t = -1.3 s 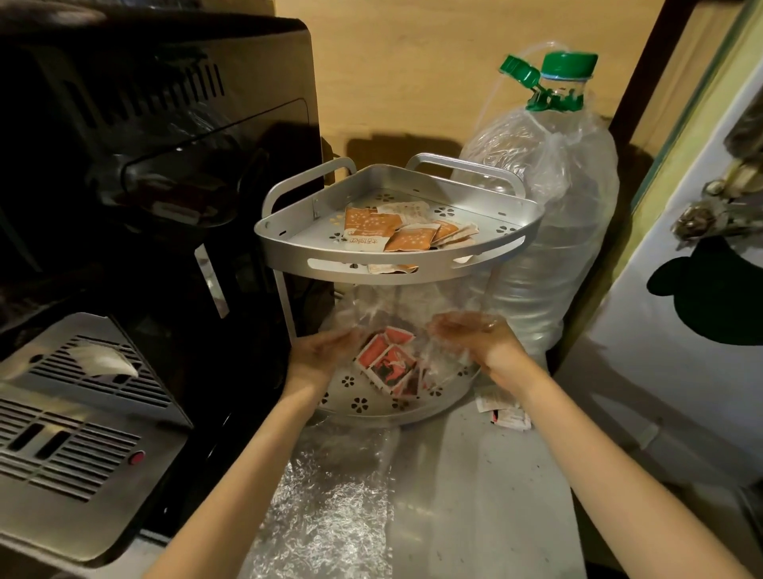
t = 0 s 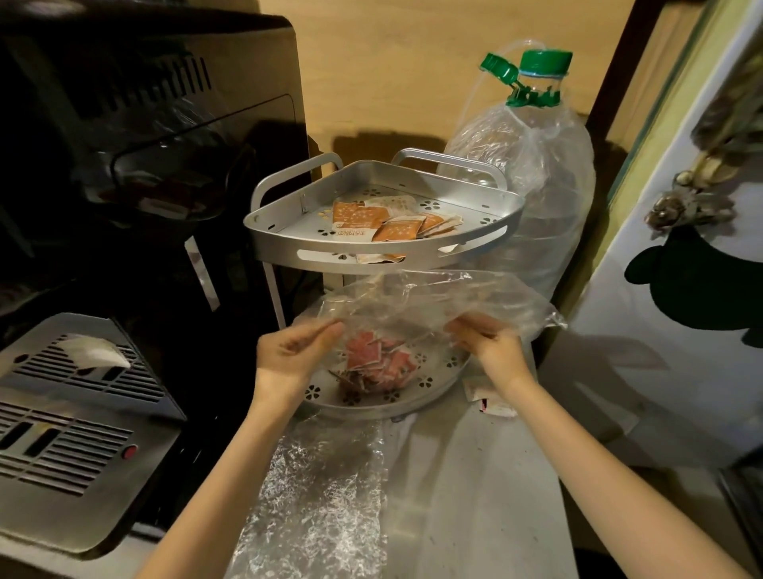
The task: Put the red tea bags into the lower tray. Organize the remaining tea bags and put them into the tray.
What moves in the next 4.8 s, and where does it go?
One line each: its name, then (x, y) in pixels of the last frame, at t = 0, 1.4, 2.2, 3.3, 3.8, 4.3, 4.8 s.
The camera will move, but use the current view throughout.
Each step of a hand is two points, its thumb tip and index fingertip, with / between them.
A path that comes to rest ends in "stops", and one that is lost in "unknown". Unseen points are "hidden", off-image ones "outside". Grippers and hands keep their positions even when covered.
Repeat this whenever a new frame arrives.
clear plastic bag: (417, 313) (493, 436) (455, 512) (341, 481) (315, 512) (318, 526) (328, 524)
left hand: (341, 328)/(343, 314) (388, 433)/(401, 379) (336, 456)/(360, 469) (310, 450)/(317, 451) (322, 484)/(313, 435) (340, 487)/(330, 436) (348, 489)/(332, 438)
right hand: (450, 324)/(450, 310) (590, 454)/(560, 400) (516, 464)/(513, 417) (434, 407)/(396, 446) (353, 501)/(364, 484) (341, 498)/(350, 452) (354, 523)/(361, 454)

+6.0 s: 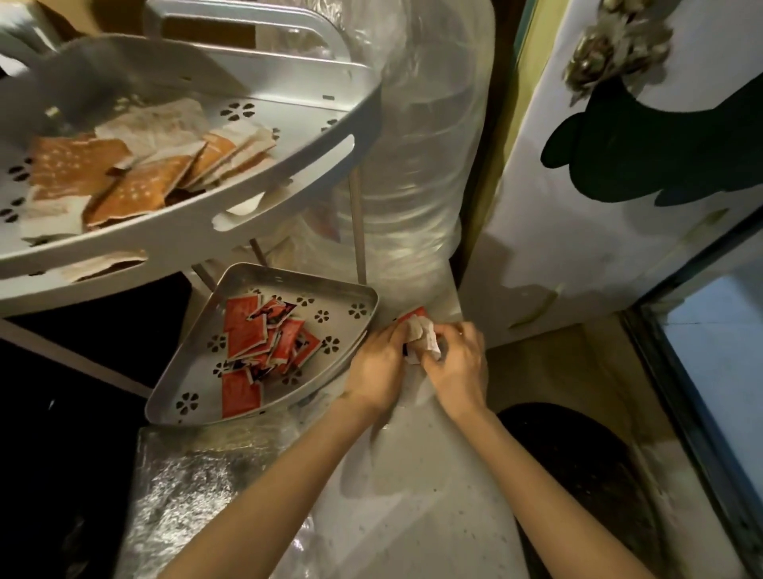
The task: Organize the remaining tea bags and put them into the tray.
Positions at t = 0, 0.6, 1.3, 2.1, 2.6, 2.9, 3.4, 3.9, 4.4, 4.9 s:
white and orange tea bags: (422, 335) (401, 309) (89, 43) (176, 125) (69, 158) stops
pair of red and black tea bags: (411, 316) (411, 316) (411, 316) (411, 316) (411, 316) (411, 316) (420, 329) (428, 334) (333, 296) (274, 346)
left hand: (404, 348)/(404, 326) (392, 324)/(399, 306) outside (39, 18)/outside (469, 253)/(474, 187) (441, 341)/(432, 302) (424, 360)/(406, 334) (436, 360)/(424, 322) (339, 320)/(321, 280) (245, 372)/(234, 348)
right hand: (421, 351)/(433, 332) (395, 302)/(393, 303) (44, 15)/outside (92, 46)/(42, 66) (463, 233)/(447, 221) (445, 337)/(449, 307) (417, 348)/(431, 327) (426, 339)/(423, 319) (343, 287)/(343, 278) (278, 334)/(284, 324)

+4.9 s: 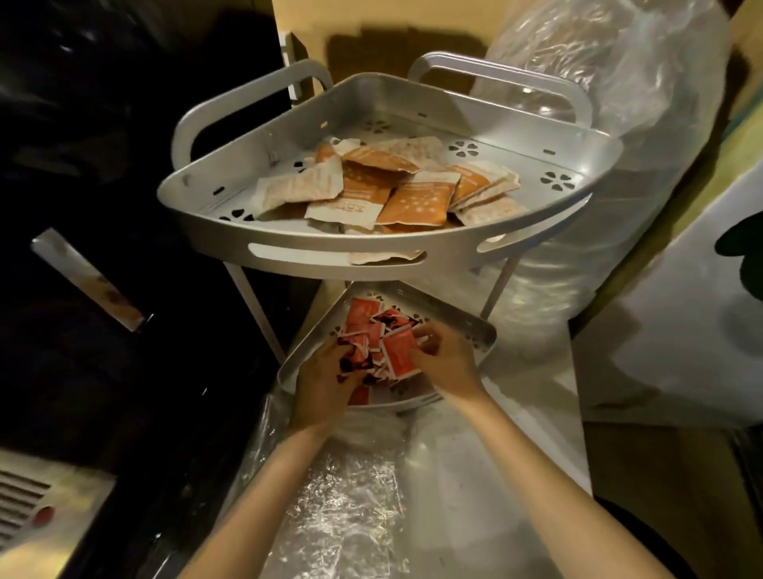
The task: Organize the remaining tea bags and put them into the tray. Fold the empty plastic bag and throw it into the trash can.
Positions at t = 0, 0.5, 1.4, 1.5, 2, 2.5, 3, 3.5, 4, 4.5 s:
clear plastic bag: (346, 495) (346, 495) outside outside outside outside (414, 568) outside outside (430, 530)
crinkled clear plastic bag: (343, 504) (343, 504) outside outside outside outside outside outside outside (429, 546)
pair of red and black tea bags: (393, 353) (405, 369) (411, 374) stops
left hand: (365, 369)/(360, 344) (354, 371)/(351, 358) (301, 521)/(283, 470) (302, 523)/(287, 471) (296, 538)/(267, 482) (339, 569)/(373, 526) (359, 499)/(356, 476) (347, 531)/(342, 505) (371, 410)/(398, 388) (401, 483)/(414, 489)
right hand: (402, 343)/(407, 336) (414, 367)/(416, 346) (365, 526)/(400, 464) (364, 530)/(391, 471) (384, 544)/(389, 528) (466, 510)/(464, 481) (490, 498)/(478, 450) (517, 475)/(498, 510) (440, 508)/(427, 471) (457, 467)/(452, 449)

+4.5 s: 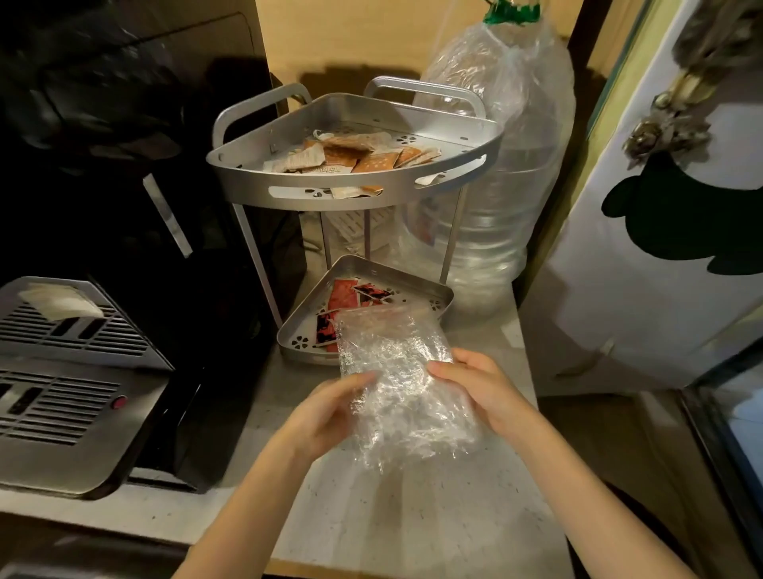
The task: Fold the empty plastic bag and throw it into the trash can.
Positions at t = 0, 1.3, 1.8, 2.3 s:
clear plastic bag: (403, 384) (332, 472) outside outside
crinkled clear plastic bag: (403, 392) (332, 475) outside outside
left hand: (383, 383)/(393, 387) (276, 481)/(318, 463) outside outside
right hand: (424, 368)/(420, 361) (359, 450)/(353, 447) outside outside

